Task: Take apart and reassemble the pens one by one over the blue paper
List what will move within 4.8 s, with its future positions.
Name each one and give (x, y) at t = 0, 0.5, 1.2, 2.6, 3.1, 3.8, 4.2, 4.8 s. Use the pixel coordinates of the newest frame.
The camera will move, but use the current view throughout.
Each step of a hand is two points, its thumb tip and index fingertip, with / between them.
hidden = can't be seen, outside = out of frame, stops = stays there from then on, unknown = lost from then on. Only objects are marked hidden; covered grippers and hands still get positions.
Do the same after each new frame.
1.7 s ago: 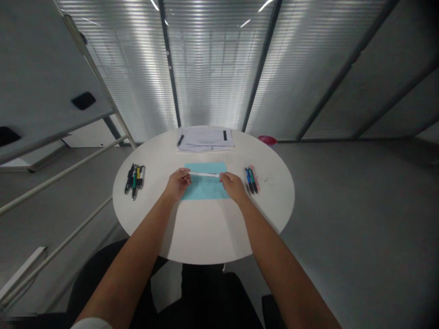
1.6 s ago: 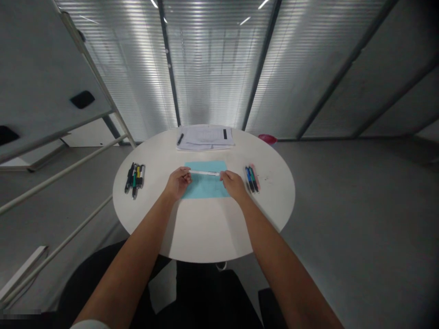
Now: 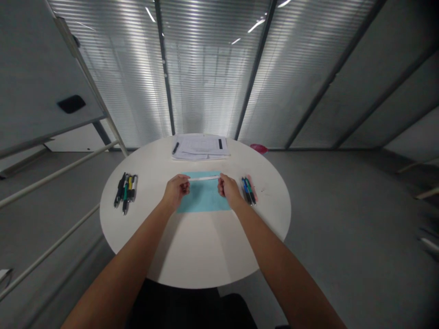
left hand: (189, 180)/(189, 178) (186, 178)/(186, 177) (185, 177)/(182, 178) (185, 175)/(182, 180) (187, 177)/(184, 180) (186, 176)/(181, 182) (185, 174)/(181, 181) (183, 172)/(179, 182)
right hand: (220, 173)/(221, 181) (218, 172)/(217, 181) (216, 176)/(216, 183) (210, 178)/(211, 179) (213, 175)/(214, 178) (211, 177)/(213, 177) (211, 177)/(213, 178) (208, 180)/(211, 177)

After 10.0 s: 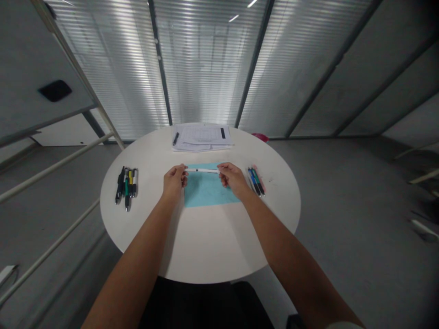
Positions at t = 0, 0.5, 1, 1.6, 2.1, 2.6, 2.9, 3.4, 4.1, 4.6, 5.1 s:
white pen barrel with clip: (210, 171) (211, 171) (215, 169) (228, 169) (212, 183) (211, 182) (207, 181) stops
thin pen ink refill: hidden hidden hidden (192, 167) (193, 168) (193, 169) (194, 169) (201, 174) (212, 168) (206, 180) (200, 190)
left hand: (185, 165)/(187, 168) (186, 165)/(187, 168) (185, 166)/(186, 168) (177, 163)/(179, 166) (178, 163)/(180, 167) (179, 164)/(181, 167) (181, 164)/(182, 168) (188, 167)/(189, 171) (183, 165)/(185, 170) (184, 169)/(187, 174) (187, 178)/(191, 176)
right hand: (220, 169)/(219, 168) (219, 168)/(217, 170) (224, 165)/(223, 165) (234, 162)/(233, 164) (219, 176)/(216, 178) (216, 179)/(215, 177) (215, 179)/(213, 173) (211, 178)/(208, 175) (224, 166)/(223, 166) (217, 177)/(214, 173) (213, 186)/(207, 185)

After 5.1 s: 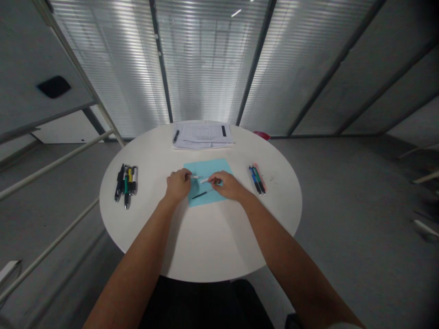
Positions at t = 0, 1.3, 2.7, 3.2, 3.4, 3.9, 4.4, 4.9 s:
white pen tip section: (194, 176) (193, 180) (193, 180) (195, 179) (195, 179) (194, 176) (190, 171) (190, 168)
thin pen ink refill: (204, 193) (204, 193) (204, 193) (196, 189) (197, 190) (202, 183) (217, 164) (223, 164)
left hand: (188, 176)/(192, 175) (174, 168)/(176, 167) (193, 179)/(195, 177) (192, 178)/(194, 177) (193, 178)/(194, 177) (193, 176)/(194, 176) (190, 170)/(193, 170) (190, 172)/(192, 166)
right hand: (214, 185)/(208, 183) (239, 162)/(238, 162) (203, 190)/(201, 181) (198, 193)/(196, 186) (199, 191)/(197, 189) (204, 182)/(204, 183) (218, 166)/(214, 166) (219, 165)/(220, 161)

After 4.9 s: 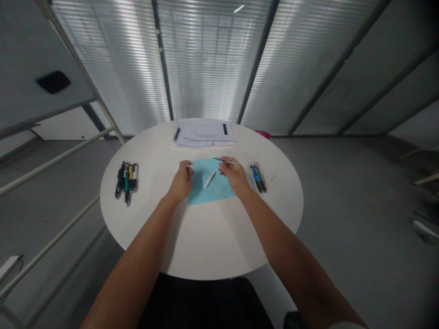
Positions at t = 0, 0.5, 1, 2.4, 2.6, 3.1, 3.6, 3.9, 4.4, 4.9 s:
white pen tip section: (190, 166) (201, 172) (205, 177) (204, 177) (204, 176) (204, 176) (205, 177) (206, 174) (197, 168) (194, 167)
thin pen ink refill: (224, 162) (223, 166) (215, 171) (213, 173) (215, 170) (217, 168) (212, 173) (213, 170) (204, 165) (200, 164)
left hand: (190, 170)/(193, 164) (202, 174)/(205, 170) (206, 179)/(209, 175) (206, 179)/(208, 175) (206, 179)/(208, 175) (205, 178)/(208, 175) (207, 178)/(210, 175) (208, 178)/(212, 170) (200, 172)/(203, 164) (197, 171)/(199, 161)
right hand: (220, 163)/(221, 159) (224, 157)/(223, 164) (219, 160)/(215, 167) (212, 165)/(211, 170) (211, 169)/(213, 169) (223, 160)/(214, 168) (219, 164)/(209, 169) (222, 160)/(211, 165) (212, 173)/(210, 172) (207, 183)/(207, 180)

